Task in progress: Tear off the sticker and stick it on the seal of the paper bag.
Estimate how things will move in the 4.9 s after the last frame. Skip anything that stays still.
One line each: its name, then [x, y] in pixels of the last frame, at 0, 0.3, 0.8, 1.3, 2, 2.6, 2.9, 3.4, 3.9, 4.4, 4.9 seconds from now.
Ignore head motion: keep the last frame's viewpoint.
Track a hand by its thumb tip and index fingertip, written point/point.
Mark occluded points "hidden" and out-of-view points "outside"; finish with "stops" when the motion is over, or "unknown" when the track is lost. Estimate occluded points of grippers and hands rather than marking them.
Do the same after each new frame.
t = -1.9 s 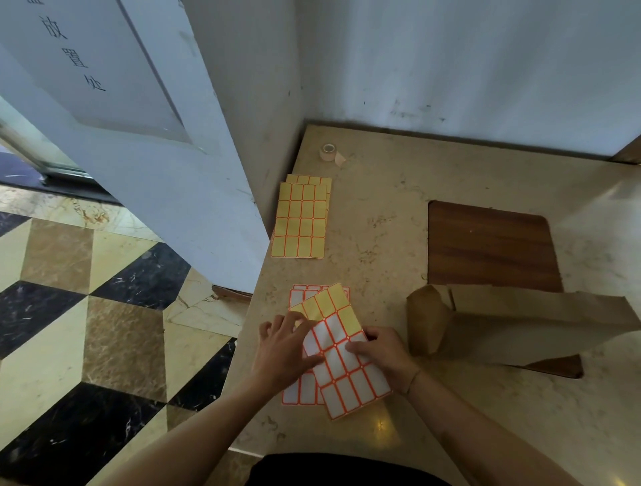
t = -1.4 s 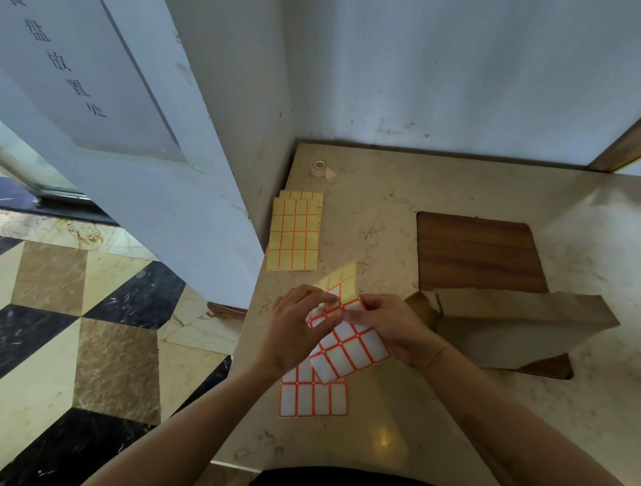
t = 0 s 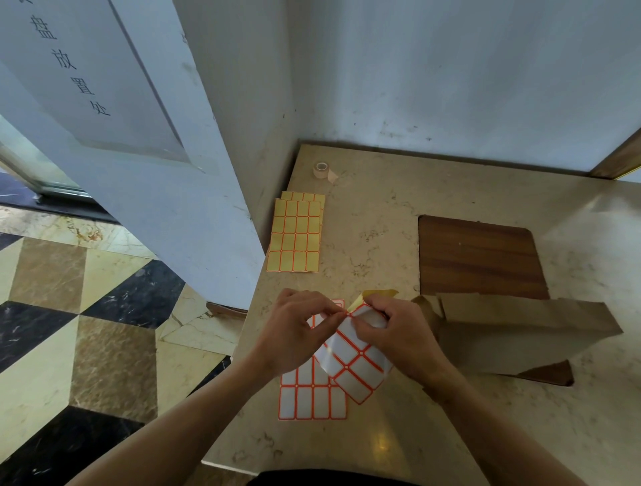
partly used sheet of red-bordered white labels: [355, 347] [353, 347] [348, 347] [354, 351] [351, 357] [344, 358] [325, 358] [331, 366] [336, 348] stops
small white sticker: hidden hidden hidden hidden [324, 314] [312, 309] [294, 307] [301, 317] [418, 269] [506, 271] [534, 337]
brown paper bag: [517, 332] [517, 332] [517, 332] [517, 332] [517, 332] [517, 332] [517, 332] [517, 332] [525, 337] [513, 342] [520, 351]
left hand: [342, 314]/[344, 314] [338, 310]/[342, 313] [347, 322]/[346, 313] [346, 326]/[348, 323] [327, 310]/[329, 313] [292, 299]/[295, 303] [281, 303]/[282, 301] [294, 315]/[291, 314] [403, 269]/[406, 266] [495, 275]/[495, 270] [529, 343]/[522, 339]
right hand: [353, 313]/[356, 296] [352, 316]/[353, 304] [353, 324]/[353, 322] [351, 322]/[357, 330] [349, 328]/[346, 323] [350, 349]/[344, 335] [333, 351]/[330, 338] [352, 359]/[346, 335] [492, 345]/[481, 329] [553, 336]/[535, 329] [564, 384]/[547, 376]

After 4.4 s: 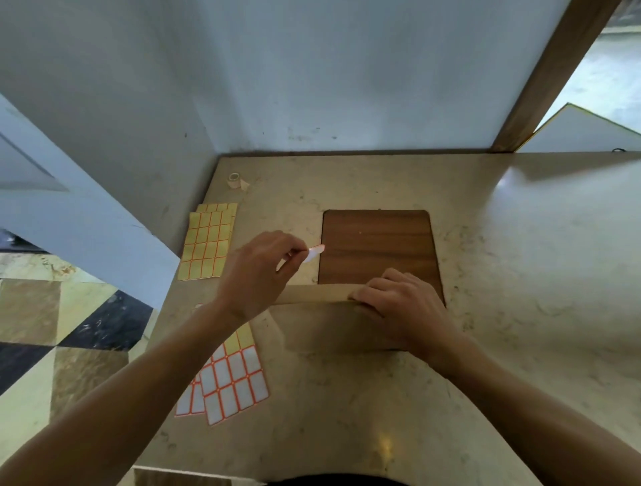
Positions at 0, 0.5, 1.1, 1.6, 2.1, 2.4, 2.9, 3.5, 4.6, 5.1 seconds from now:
small white sticker: [314, 253] [340, 309] [345, 314] [348, 319] [347, 324] [349, 329] [343, 329] [342, 335] [343, 334] [341, 325]
brown paper bag: [346, 317] [353, 323] [355, 325] [357, 324] [355, 325] [355, 323] [352, 322] [349, 324] [351, 323] [347, 318]
left hand: [303, 257]/[304, 253] [333, 314]/[332, 312] [344, 329]/[344, 329] [337, 324]/[342, 325] [342, 340]/[339, 336] [344, 340]/[342, 340] [343, 342]/[348, 343] [330, 362]/[346, 336] [337, 347]/[352, 315] [318, 339]/[316, 329]
right hand: [359, 306]/[353, 301] [365, 347]/[360, 342] [365, 342]/[367, 346] [364, 343]/[366, 347] [362, 345]/[363, 348] [363, 346]/[364, 349] [363, 348]/[357, 345] [364, 351]/[351, 345] [362, 339]/[353, 336] [361, 341]/[356, 334]

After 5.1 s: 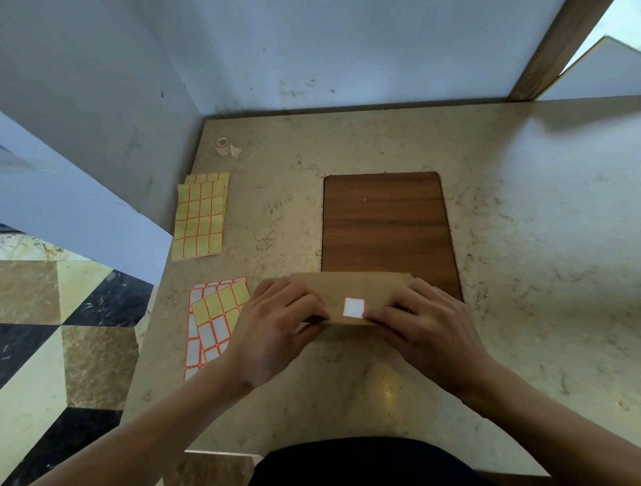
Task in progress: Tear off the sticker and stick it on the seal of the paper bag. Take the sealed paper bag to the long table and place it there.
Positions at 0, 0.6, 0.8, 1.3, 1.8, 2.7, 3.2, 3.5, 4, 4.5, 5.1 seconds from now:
small white sticker: [354, 308] [354, 277] [353, 274] hidden hidden hidden hidden hidden hidden hidden hidden
brown paper bag: [359, 299] [353, 302] [350, 303] [356, 304] [304, 282] hidden hidden hidden hidden hidden hidden
left hand: [328, 324]/[326, 313] [283, 287]/[286, 276] [284, 282]/[288, 273] [272, 273]/[278, 265] [154, 256]/[167, 250] unknown
right hand: [377, 325]/[369, 316] [429, 292]/[422, 275] [434, 286]/[427, 272] [436, 268]/[429, 257] [396, 197]/[392, 181] unknown

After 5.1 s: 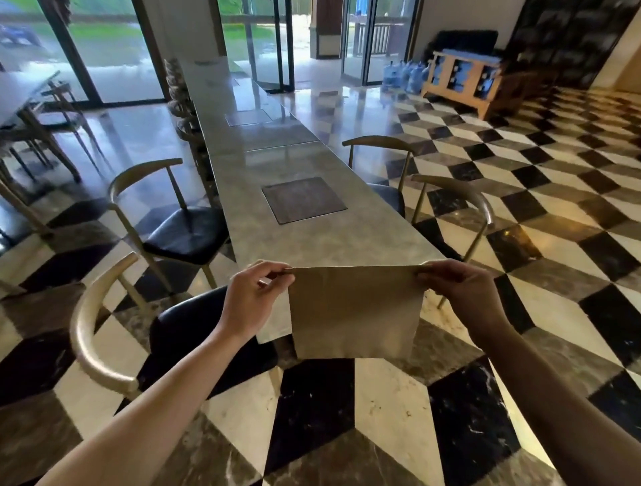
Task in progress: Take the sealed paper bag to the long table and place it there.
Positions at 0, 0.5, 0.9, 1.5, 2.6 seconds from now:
brown paper bag: [355, 312] [353, 235] [347, 215] [333, 221] [333, 218]
left hand: [292, 276]/[294, 269] [304, 222]/[306, 215] [305, 209]/[305, 203] [298, 219]/[298, 214] [302, 215]/[302, 210]
right hand: [420, 272]/[417, 263] [394, 207]/[391, 202] [377, 194]/[374, 190] [359, 204]/[356, 200] [360, 197]/[358, 193]

